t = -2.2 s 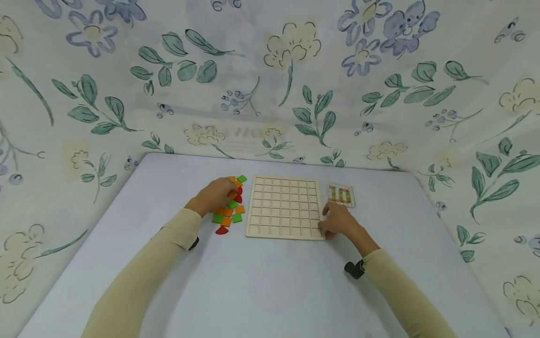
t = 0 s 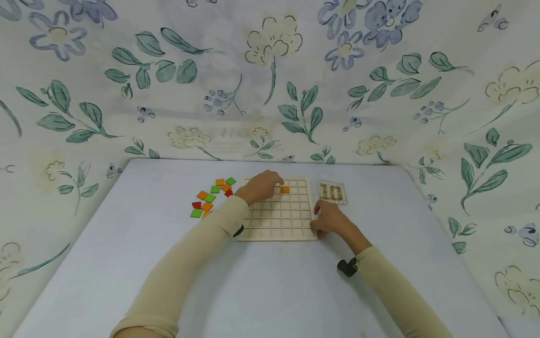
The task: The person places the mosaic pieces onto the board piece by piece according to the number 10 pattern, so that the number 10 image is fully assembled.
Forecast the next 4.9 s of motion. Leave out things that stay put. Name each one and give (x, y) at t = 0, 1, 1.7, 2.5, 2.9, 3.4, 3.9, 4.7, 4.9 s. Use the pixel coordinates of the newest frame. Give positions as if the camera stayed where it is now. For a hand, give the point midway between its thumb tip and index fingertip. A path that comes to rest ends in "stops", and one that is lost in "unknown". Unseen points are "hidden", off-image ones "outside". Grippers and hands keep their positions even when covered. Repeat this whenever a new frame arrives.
red quarter-circle tile: (229, 192) (228, 193) (245, 189) (294, 187) stops
left hand: (263, 186) (216, 195) (234, 192) (282, 189) (284, 189) (283, 193) (270, 185) (278, 189) (276, 188)

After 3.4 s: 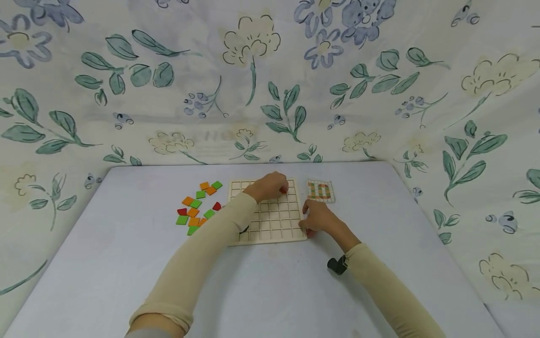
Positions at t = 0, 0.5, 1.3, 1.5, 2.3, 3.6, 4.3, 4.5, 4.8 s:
green square tile: (217, 185) (217, 185) (217, 185) (217, 185) (217, 185) (215, 186) (271, 194) (282, 195) (283, 198)
left hand: (270, 194) (256, 187) (265, 191) (263, 190) (234, 179) (205, 186) (261, 196) (269, 198) (270, 201)

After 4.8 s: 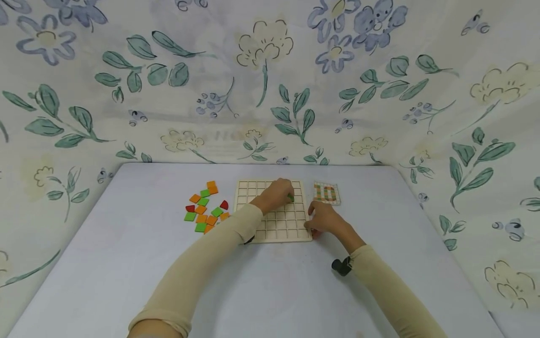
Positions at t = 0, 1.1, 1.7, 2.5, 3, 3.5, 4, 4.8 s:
orange square tile: (213, 190) hidden (215, 191) (260, 196) (289, 204) stops
left hand: (277, 201) (218, 185) (204, 191) (250, 198) (275, 207) (276, 210) (233, 200) (215, 202)

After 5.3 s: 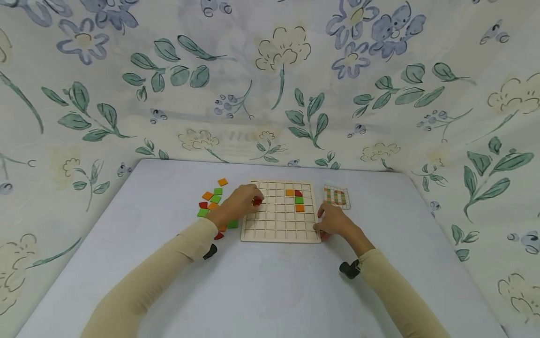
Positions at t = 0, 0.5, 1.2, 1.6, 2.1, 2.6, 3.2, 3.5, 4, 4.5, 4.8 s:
red quarter-circle tile: (257, 200) (297, 214) (302, 215) (303, 215) (303, 216) (304, 215) (303, 216) (305, 217) (300, 225) stops
left hand: (248, 203) (287, 216) (291, 215) (291, 215) (290, 215) (291, 216) (289, 217) (293, 217) (291, 222) stops

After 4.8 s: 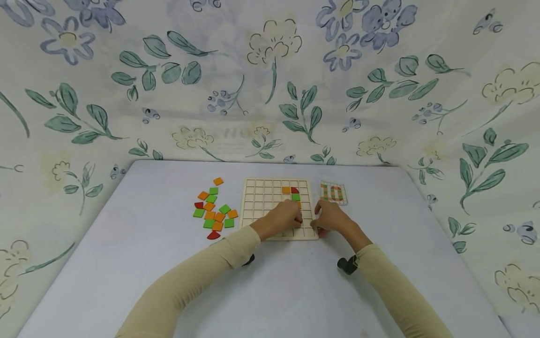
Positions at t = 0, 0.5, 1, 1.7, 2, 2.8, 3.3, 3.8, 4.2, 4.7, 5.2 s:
green square tile: (213, 191) (213, 191) (219, 189) (228, 186) (264, 195) (297, 212) stops
orange square tile: (219, 181) (219, 181) (219, 181) (219, 181) (219, 181) (219, 181) (219, 181) (219, 181) (222, 181) (227, 181) (231, 181)
left hand: (287, 223) (273, 217) (214, 185) (219, 187) (255, 198) (286, 213) (278, 216) (275, 209) (228, 181) (209, 181) (222, 183)

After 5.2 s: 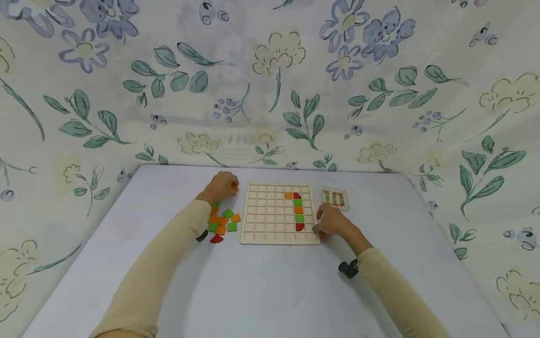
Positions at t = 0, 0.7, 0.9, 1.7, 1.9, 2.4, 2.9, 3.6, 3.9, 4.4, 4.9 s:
orange square tile: (235, 187) (289, 221) (290, 224) stops
red quarter-circle tile: (202, 208) (202, 208) (202, 208) (202, 208) (202, 208) (202, 208) (202, 208) (252, 217) (274, 224) (280, 227) (282, 227)
left hand: (225, 188) (280, 223) (280, 224) (271, 222) (248, 212) (194, 209) (193, 212) (243, 219) (263, 225) (270, 224) (271, 227)

